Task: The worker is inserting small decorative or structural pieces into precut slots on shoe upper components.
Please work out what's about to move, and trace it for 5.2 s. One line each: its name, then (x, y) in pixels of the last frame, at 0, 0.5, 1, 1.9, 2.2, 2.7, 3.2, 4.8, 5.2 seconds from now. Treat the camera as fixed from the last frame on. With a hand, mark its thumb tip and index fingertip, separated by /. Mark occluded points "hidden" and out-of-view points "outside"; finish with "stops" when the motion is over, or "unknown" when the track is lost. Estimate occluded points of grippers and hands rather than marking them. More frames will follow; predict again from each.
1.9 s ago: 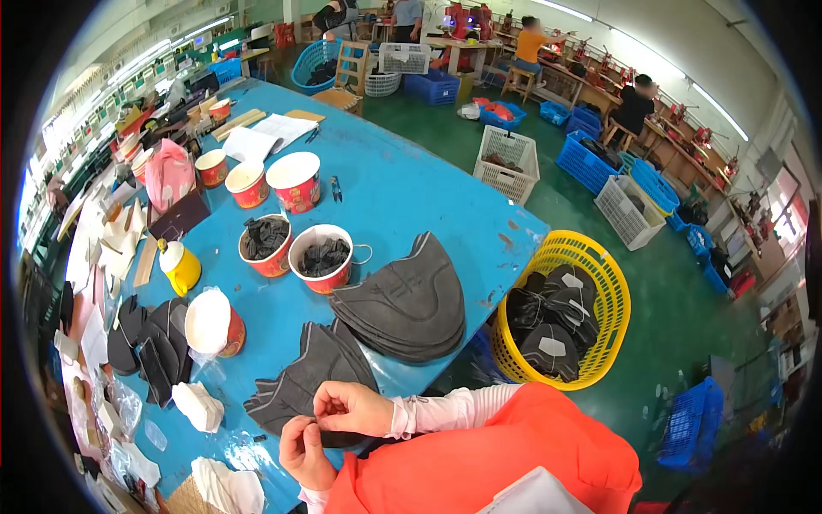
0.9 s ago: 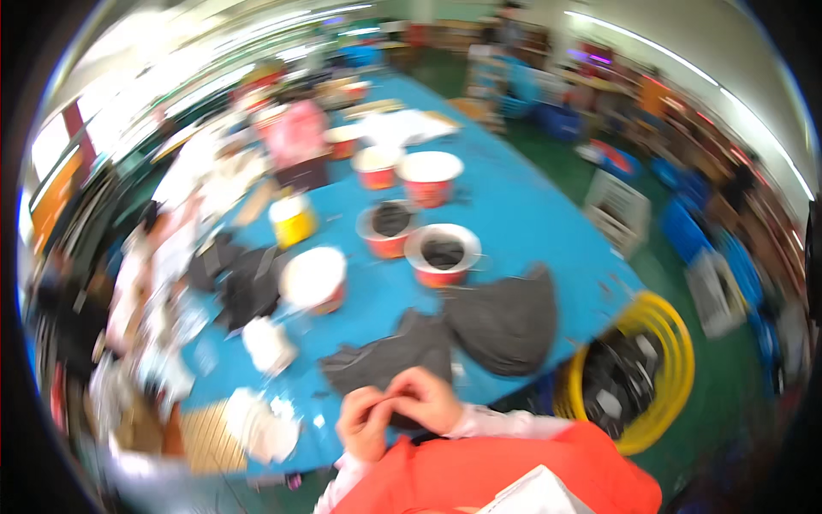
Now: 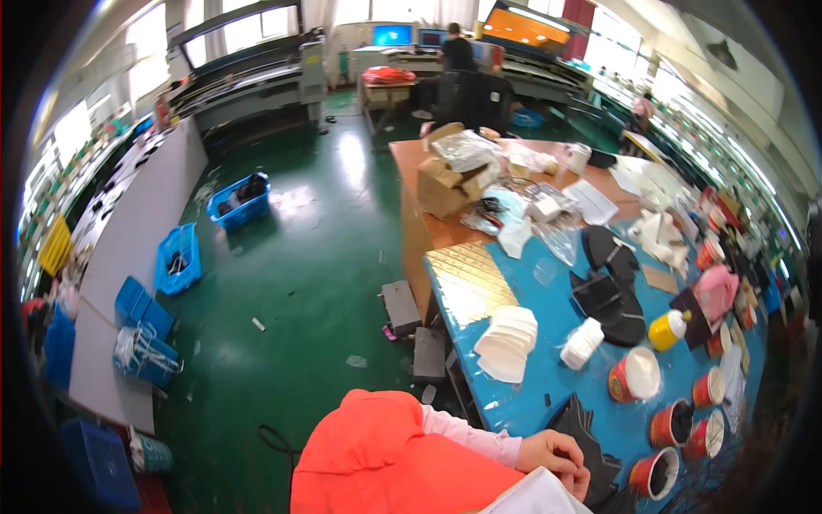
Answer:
left hand: (570, 471)/(574, 469) (548, 463)/(555, 460) (561, 473)/(567, 468) (551, 462)/(559, 456) (556, 458)/(564, 452) (542, 470)/(554, 464) (546, 464)/(562, 462) (539, 460)/(554, 459) (538, 462)/(553, 460)
right hand: (560, 470)/(563, 469) (547, 461)/(559, 461) (562, 483)/(567, 487) (553, 468)/(562, 470) (556, 465)/(561, 466) (563, 491)/(574, 497) (576, 475)/(586, 479) (554, 487)/(566, 463) (549, 486)/(562, 471)

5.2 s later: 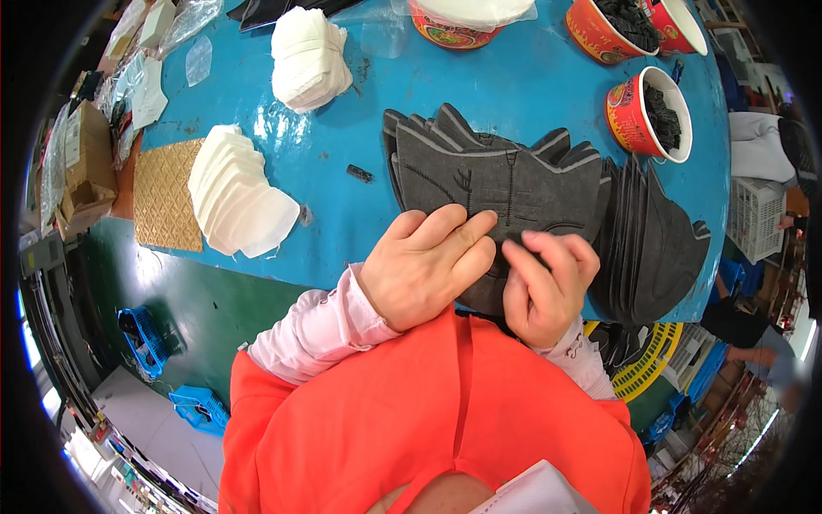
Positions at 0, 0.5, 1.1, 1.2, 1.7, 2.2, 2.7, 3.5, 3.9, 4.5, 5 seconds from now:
small bunch of thin black strips: (360, 173) (360, 173) (360, 173) (360, 173) (367, 175) (493, 291) (506, 296) hidden hidden hidden hidden
left hand: (461, 261)/(478, 244) (457, 262)/(472, 246) (446, 266)/(469, 259) (448, 274)/(469, 267) (359, 194)/(367, 172) (476, 296)/(484, 278) (488, 300)/(498, 291) (491, 277)/(511, 266) (490, 277)/(510, 266) (488, 275)/(509, 265) (498, 272)/(514, 249)
right hand: (513, 269)/(510, 244) (494, 265)/(501, 258) (502, 283)/(511, 283) (494, 288)/(503, 289) (540, 277)/(553, 282) (489, 306)/(514, 286) (518, 288)/(541, 277) (538, 222)/(555, 220) (536, 218)/(552, 218) (534, 214)/(543, 213) (554, 222)/(554, 208)

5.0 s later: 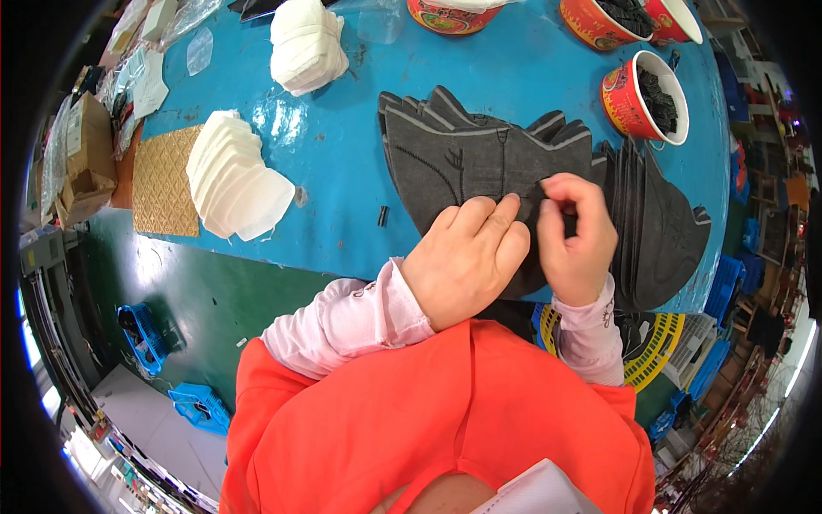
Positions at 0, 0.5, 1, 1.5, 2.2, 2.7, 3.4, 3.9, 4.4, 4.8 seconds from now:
left hand: (496, 255)/(512, 230) (496, 248)/(515, 223) (488, 290)/(499, 280) (503, 285)/(514, 269) (470, 257)/(485, 247) (467, 248)/(491, 237) (499, 230)/(508, 213) (501, 233)/(525, 219) (499, 281)/(513, 265) (472, 229)/(492, 218)
right hand: (552, 204)/(552, 189) (536, 225)/(527, 206) (498, 286)/(518, 262) (506, 279)/(533, 260) (562, 201)/(587, 203) (537, 192)/(554, 189) (555, 191)/(562, 178) (558, 185)/(577, 178) (508, 280)/(530, 257) (564, 191)/(585, 193)

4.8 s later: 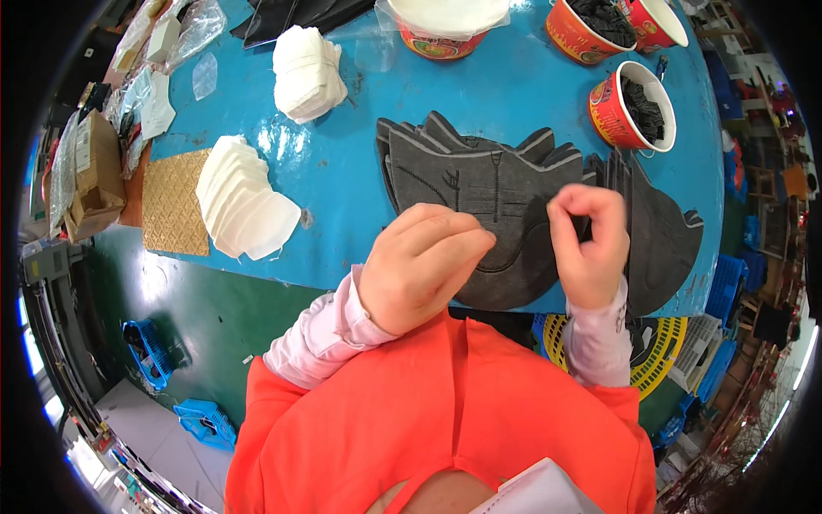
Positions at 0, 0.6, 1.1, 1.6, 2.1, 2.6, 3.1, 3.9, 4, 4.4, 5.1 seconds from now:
small bunch of thin black strips: hidden hidden hidden hidden hidden (493, 276) hidden hidden hidden (490, 249) hidden
left hand: (466, 246)/(483, 235) (470, 249)/(492, 235) (489, 238)/(503, 212) (488, 232)/(496, 213) (476, 279)/(485, 269) (470, 289)/(481, 273) (455, 254)/(473, 237) (459, 225)/(480, 188) (457, 225)/(481, 187) (467, 261)/(479, 234) (483, 294)/(503, 275)
right hand: (553, 206)/(572, 207) (538, 198)/(541, 195) (534, 202)/(530, 193) (522, 185)/(538, 175) (491, 274)/(510, 251) (511, 289)/(540, 272) (501, 192)/(500, 188) (515, 205)/(509, 196) (507, 212)/(494, 198) (497, 265)/(526, 245) (495, 296)/(524, 275)

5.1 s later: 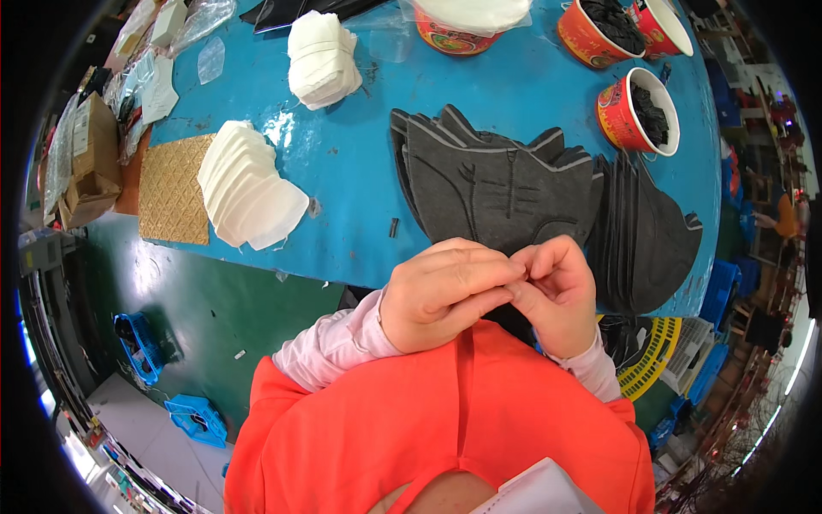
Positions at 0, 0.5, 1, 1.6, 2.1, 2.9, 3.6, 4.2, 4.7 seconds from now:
dark gray shoe upper: (502, 207) (502, 207) (502, 207) (502, 207) (502, 207) (505, 209) (660, 239) stops
small bunch of thin black strips: hidden hidden hidden hidden hidden hidden (541, 271) (502, 274) hidden
left hand: (495, 289)/(518, 269) (456, 248)/(479, 233) (466, 246)/(486, 219) (463, 244)/(482, 216) (452, 235)/(476, 212) (477, 286)/(497, 277) (523, 275)/(538, 249) (488, 282)/(503, 264) (474, 278)/(500, 269)
right hand: (507, 291)/(535, 270) (518, 205)/(528, 200) (517, 201)/(519, 191) (526, 225)/(504, 197) (573, 220)/(580, 188) (572, 219)/(584, 198) (643, 290)/(667, 280) (511, 285)/(532, 271) (563, 220)/(575, 211)

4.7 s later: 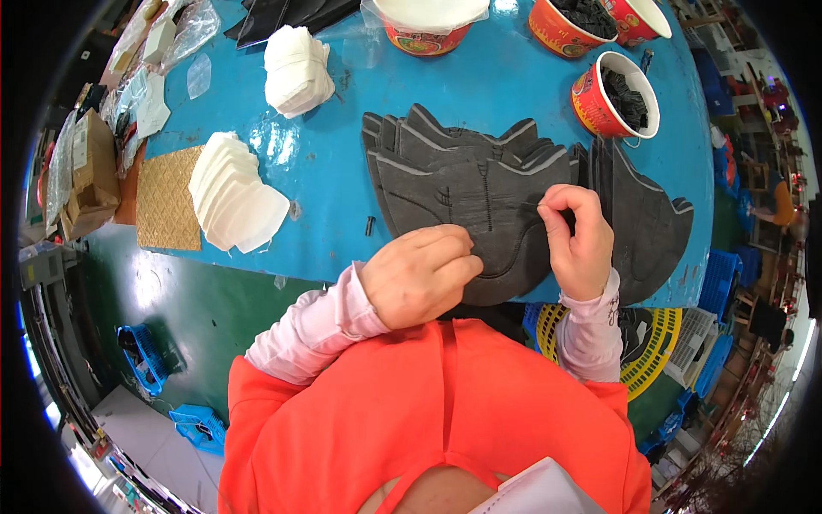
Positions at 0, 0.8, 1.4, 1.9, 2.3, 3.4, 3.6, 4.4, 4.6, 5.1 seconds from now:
left hand: (452, 274)/(476, 264) (467, 246)/(492, 212) (470, 242)/(490, 212) (479, 283)/(491, 272) (461, 265)/(484, 254) (474, 238)/(488, 220) (473, 240)/(496, 229) (454, 263)/(462, 248) (430, 258)/(445, 242) (446, 251)/(464, 233)
right hand: (541, 212)/(551, 202) (518, 212)/(523, 209) (524, 222)/(520, 194) (493, 282)/(511, 259) (537, 205)/(548, 192) (533, 219)/(517, 196) (547, 221)/(547, 204) (494, 255)/(523, 241) (499, 211)/(519, 208) (493, 203)/(506, 202)

